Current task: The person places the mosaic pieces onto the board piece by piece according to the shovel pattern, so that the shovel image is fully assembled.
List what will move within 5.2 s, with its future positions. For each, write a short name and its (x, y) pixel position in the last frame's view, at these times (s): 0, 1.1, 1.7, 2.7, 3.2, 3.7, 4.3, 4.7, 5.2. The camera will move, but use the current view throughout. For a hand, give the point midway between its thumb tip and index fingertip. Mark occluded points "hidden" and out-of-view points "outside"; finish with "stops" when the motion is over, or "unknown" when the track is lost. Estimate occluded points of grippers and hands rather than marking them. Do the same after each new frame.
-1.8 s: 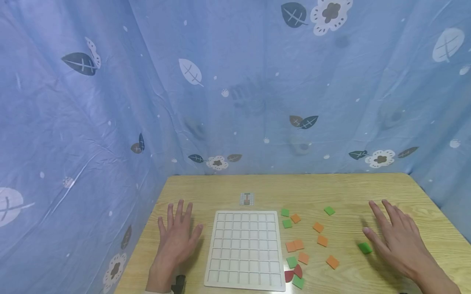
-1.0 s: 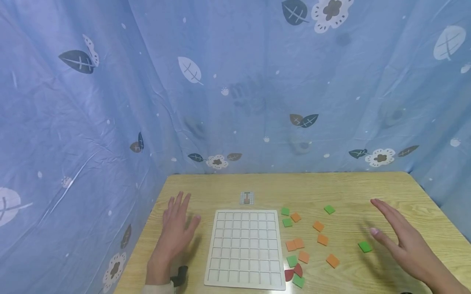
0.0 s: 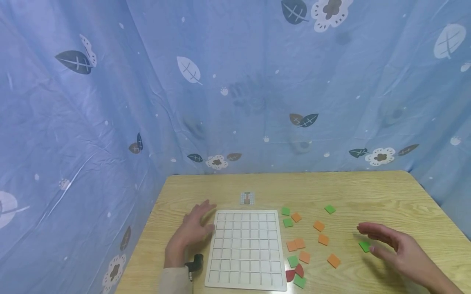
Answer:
green square tile: (365, 246) (366, 246) (351, 231) (294, 208) (267, 201) (246, 204) (242, 211) (240, 214) (240, 214)
right hand: (366, 236) (369, 247) (357, 230) (298, 207) (270, 200) (249, 203) (243, 211) (241, 213) (241, 214)

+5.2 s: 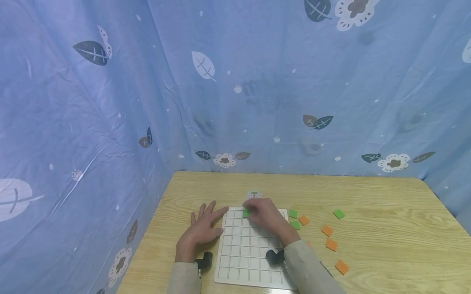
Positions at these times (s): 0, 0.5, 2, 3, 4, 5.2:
green square tile: (339, 214) (339, 214) (339, 214) (339, 214) (339, 217) (310, 216)
right hand: (248, 213) (250, 211) (332, 215) (340, 214) (342, 218) (314, 216)

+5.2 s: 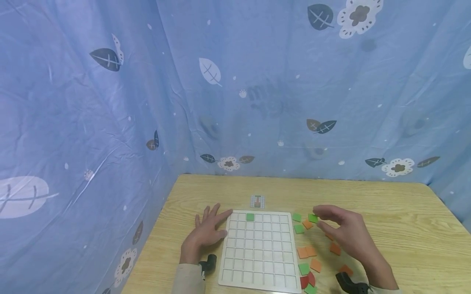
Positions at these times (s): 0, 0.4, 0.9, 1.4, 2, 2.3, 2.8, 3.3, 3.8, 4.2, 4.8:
green square tile: (313, 218) (298, 213) (276, 209) (262, 212) (259, 215) stops
right hand: (318, 218) (302, 213) (280, 209) (265, 211) (261, 213) (260, 215) (260, 215) (270, 218) (301, 233) (332, 251) (348, 271)

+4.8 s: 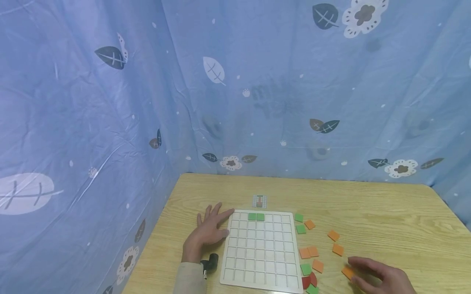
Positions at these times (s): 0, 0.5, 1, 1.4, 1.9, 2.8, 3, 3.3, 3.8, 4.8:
orange square tile: (348, 273) (346, 273) (345, 273) (345, 269) (331, 248) (293, 220) (286, 218) (277, 216) (265, 217) (261, 223)
right hand: (351, 272) (346, 274) (346, 276) (349, 271) (335, 251) (297, 221) (289, 218) (280, 215) (268, 217) (262, 223)

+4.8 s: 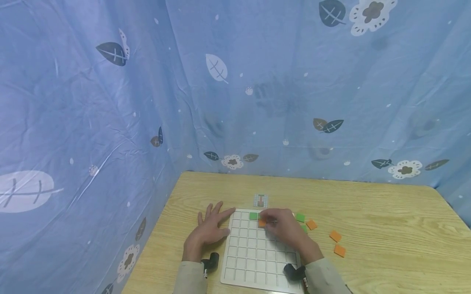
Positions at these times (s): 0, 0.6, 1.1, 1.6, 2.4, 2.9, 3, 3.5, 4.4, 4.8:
right hand: (263, 223) (263, 225) (264, 224) (286, 230) (337, 236) (346, 247) stops

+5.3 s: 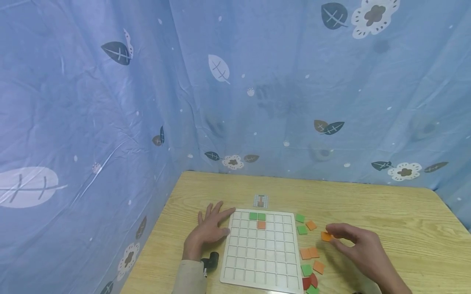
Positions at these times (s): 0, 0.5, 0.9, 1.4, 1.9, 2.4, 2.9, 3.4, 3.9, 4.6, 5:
orange square tile: (327, 237) (301, 225) (283, 222) (267, 227) (263, 233) stops
right hand: (330, 237) (304, 225) (287, 222) (271, 227) (264, 232) (262, 233) (262, 233) (285, 233) (327, 230) (339, 234) (338, 237)

